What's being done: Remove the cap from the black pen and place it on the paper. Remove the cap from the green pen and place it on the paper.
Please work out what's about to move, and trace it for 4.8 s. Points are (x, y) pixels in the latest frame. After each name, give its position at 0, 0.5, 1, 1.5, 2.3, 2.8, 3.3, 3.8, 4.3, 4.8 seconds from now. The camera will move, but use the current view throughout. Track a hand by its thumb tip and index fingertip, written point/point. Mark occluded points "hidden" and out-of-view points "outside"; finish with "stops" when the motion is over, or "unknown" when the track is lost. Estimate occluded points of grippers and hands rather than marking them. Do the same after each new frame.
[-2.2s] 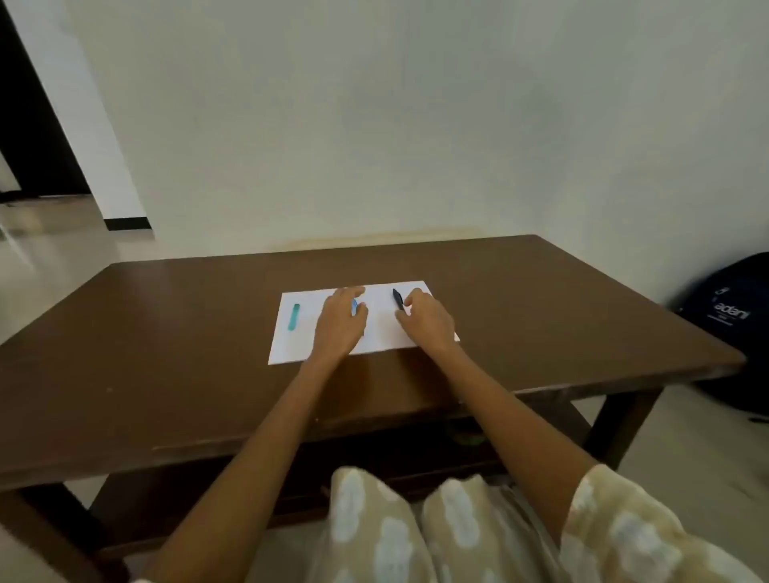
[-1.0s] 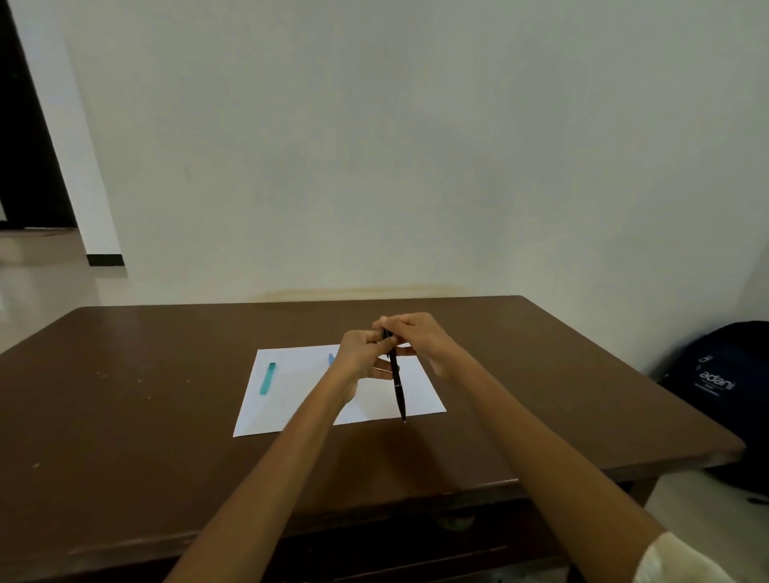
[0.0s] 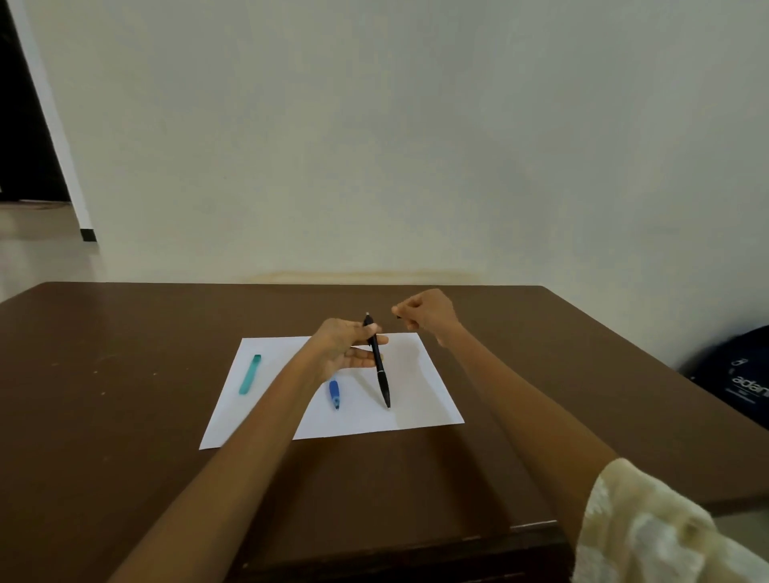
black pen: (379, 361) (370, 362) (384, 369) (381, 365) (352, 355) (384, 364) (381, 367) (369, 366) stops
translucent green tube (green pen): (250, 374) (250, 374) (250, 374) (250, 374) (250, 374) (250, 374) (250, 374) (255, 361) (257, 327) (243, 326)
small green cap: (257, 357) (257, 357) (257, 357) (257, 357) (257, 357) (257, 357) (257, 357) (258, 357) (264, 320) hidden
tiny pen end plug: (368, 314) (362, 315) hidden hidden hidden hidden hidden hidden (345, 332) (345, 332)
left hand: (378, 326)/(382, 332) (370, 327)/(374, 333) (386, 332)/(390, 338) (375, 332)/(382, 338) (346, 324)/(352, 329) (348, 311)/(349, 318) (346, 311)/(352, 324) (271, 359)/(245, 358) (257, 328)/(258, 329) (251, 323)/(250, 317)
right hand: (395, 310)/(398, 316) (393, 326)/(396, 326) (377, 317)/(371, 327) (372, 307)/(374, 315) (370, 315)/(368, 324) (379, 356)/(384, 359) (377, 342)/(384, 355) (295, 351)/(293, 357) (274, 333)/(274, 333) (253, 317)/(253, 322)

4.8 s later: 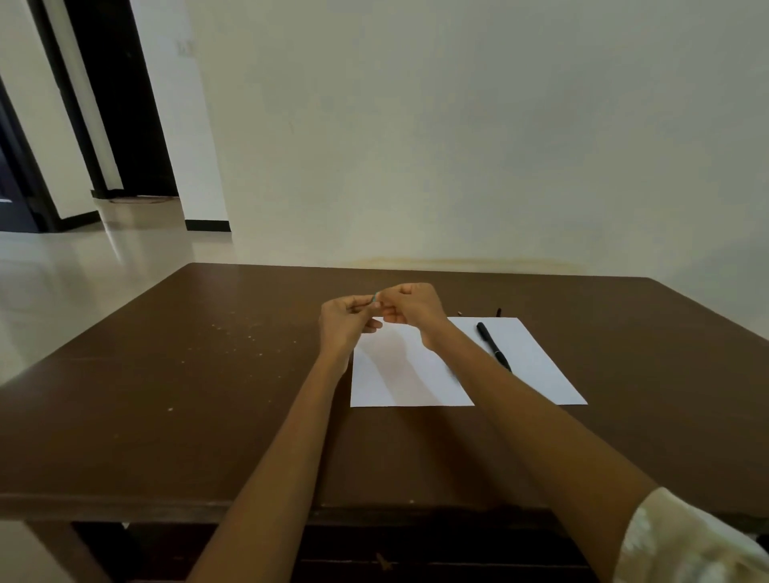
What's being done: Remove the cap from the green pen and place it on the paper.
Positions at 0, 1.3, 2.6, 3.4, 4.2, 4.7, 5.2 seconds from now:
translucent green tube (green pen): (371, 304) (379, 308) (386, 328) (410, 328) (426, 327) (408, 334) (397, 330)
left hand: (378, 302)/(375, 297) (378, 294)/(373, 290) (359, 320)/(379, 310) (391, 341)/(380, 312) (380, 353)/(387, 308) (386, 343)/(377, 310) (365, 357)/(355, 349)
right hand: (381, 296)/(378, 301) (384, 310)/(383, 302) (392, 319)/(381, 310) (410, 328)/(400, 321) (429, 328)/(422, 321) (416, 336)/(409, 328) (402, 334)/(398, 328)

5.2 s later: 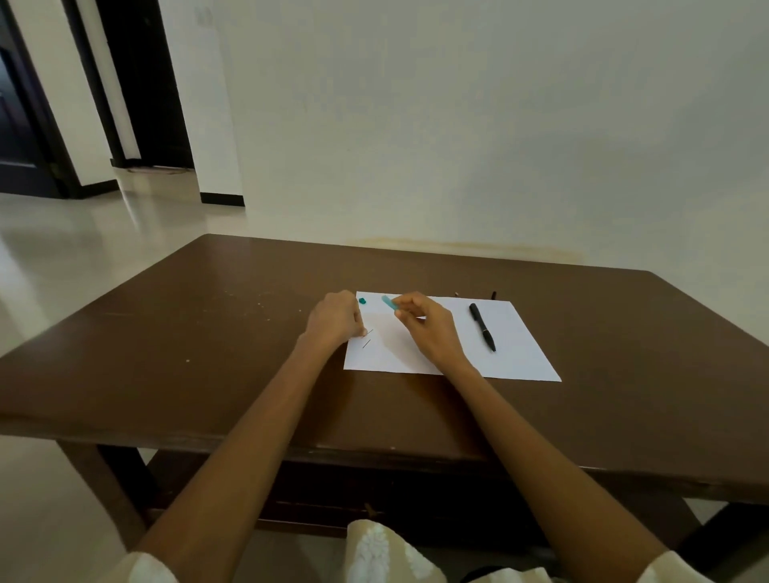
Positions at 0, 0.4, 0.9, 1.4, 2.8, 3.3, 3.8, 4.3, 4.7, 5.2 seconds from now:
translucent green tube (green pen): (393, 304) (393, 303) (392, 305) (387, 318) (398, 279) (397, 278) (386, 278) (387, 276) (389, 277) (385, 281)
left hand: (363, 328)/(355, 320) (366, 327)/(360, 317) (366, 333)/(356, 334) (358, 317)/(351, 323) (380, 285)/(385, 288) (356, 261)/(363, 263) (361, 256)/(365, 259) (371, 259)/(373, 262) (377, 265)/(380, 268) (374, 277)/(375, 267)
right hand: (398, 308)/(395, 302) (399, 308)/(396, 302) (399, 311)/(396, 304) (394, 317)/(393, 312) (386, 279)/(389, 291) (385, 278)/(387, 289) (385, 280)/(380, 281) (388, 277)/(383, 276) (389, 278)/(381, 280) (381, 282)/(372, 282)

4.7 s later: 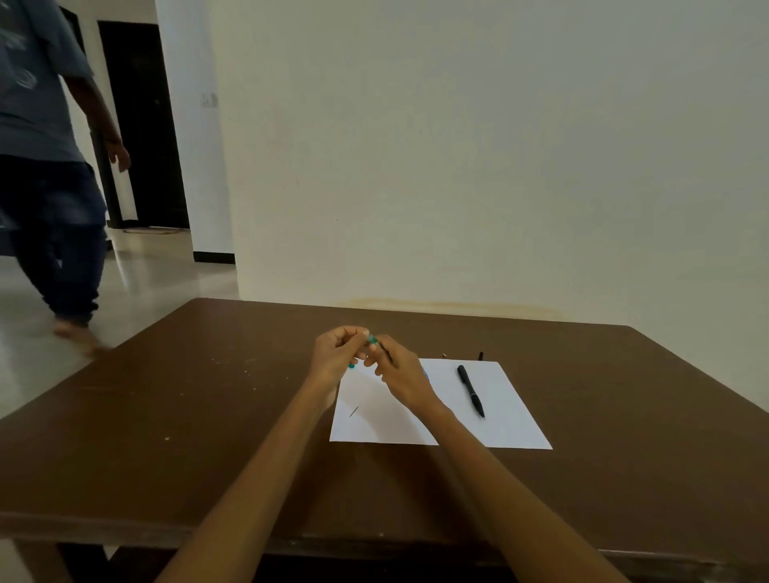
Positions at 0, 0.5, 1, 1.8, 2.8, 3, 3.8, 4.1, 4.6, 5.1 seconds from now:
translucent green tube (green pen): (376, 343) (372, 347) (334, 342) (362, 363) (353, 362) (352, 363) (359, 375) stops
small green cap: (352, 367) (352, 367) (352, 367) (361, 334) (361, 338) (359, 338) (364, 357) (359, 365) stops
left hand: (365, 331)/(367, 334) (361, 344)/(362, 333) (318, 324)/(316, 326) (358, 336)/(357, 338) (358, 342)/(358, 332) (356, 341)/(353, 330) (351, 360)/(354, 352) (348, 368)/(354, 360) (339, 390)/(342, 378) (335, 411)/(333, 404)
right hand: (376, 345)/(368, 346) (368, 348)/(359, 348) (358, 345)/(357, 345) (364, 334)/(363, 329) (367, 339)/(362, 332) (365, 341)/(359, 331) (365, 368)/(364, 371) (360, 376)/(363, 376) (377, 396)/(362, 389) (364, 419)/(343, 400)

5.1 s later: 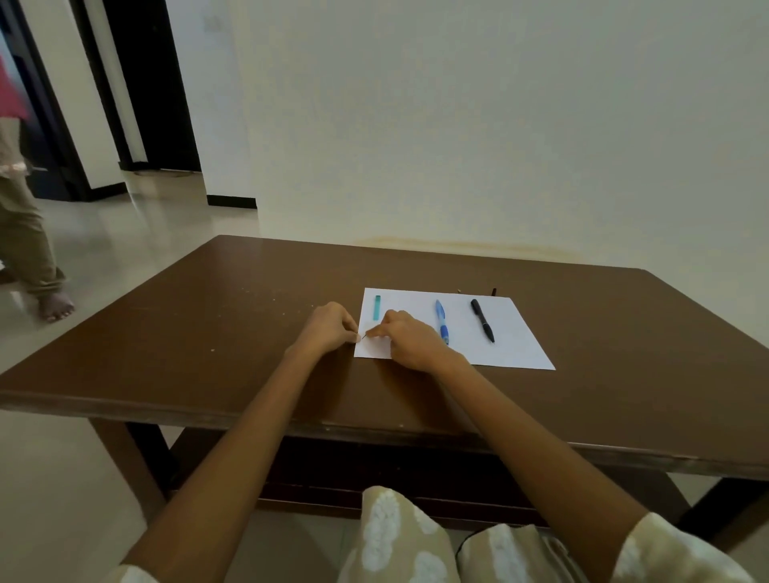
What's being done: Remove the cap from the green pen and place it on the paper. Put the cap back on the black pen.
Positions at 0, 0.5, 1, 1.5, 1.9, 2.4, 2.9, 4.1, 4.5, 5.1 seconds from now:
black pen: (483, 321) (483, 321) (483, 321) (483, 321) (483, 321) (483, 321) (483, 321) (494, 311) (480, 279) (448, 265)
left hand: (357, 334)/(355, 329) (358, 328)/(355, 324) (359, 330)/(354, 330) (355, 325)/(360, 326) (356, 331)/(356, 331) (362, 332)/(353, 330) (375, 319)/(376, 315) (498, 292)/(492, 293) (492, 261)/(487, 252) (459, 262)/(456, 252)
right hand: (384, 341)/(365, 325) (388, 328)/(373, 317) (370, 329)/(367, 324) (370, 325)/(371, 324) (372, 324)/(374, 323) (370, 328)/(370, 325) (379, 315)/(380, 318) (527, 272)/(523, 275) (519, 226)/(514, 230) (472, 238)/(469, 243)

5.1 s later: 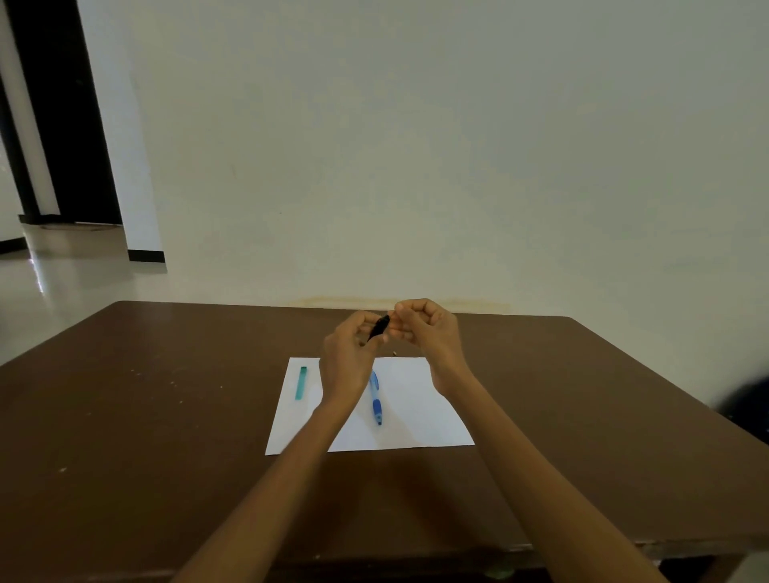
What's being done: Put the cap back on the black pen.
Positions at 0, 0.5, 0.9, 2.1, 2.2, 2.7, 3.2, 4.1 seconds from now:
black pen: (374, 334) (363, 339) (361, 340) (355, 340) (356, 339) (367, 319) (382, 331) (398, 364)
tiny pen end plug: (395, 353) (395, 353) (395, 353) hidden hidden (377, 295) hidden hidden
left hand: (386, 329)/(382, 318) (372, 333)/(366, 327) (368, 333)/(363, 325) (365, 316)/(358, 310) (365, 314)/(358, 309) (380, 316)/(372, 309) (393, 327)/(386, 318) (417, 330)/(411, 318)
right hand: (396, 305)/(394, 309) (386, 313)/(382, 315) (383, 324)/(376, 319) (391, 344)/(399, 343) (392, 344)/(399, 345) (378, 288)/(374, 295) (397, 306)/(391, 311) (417, 311)/(411, 307)

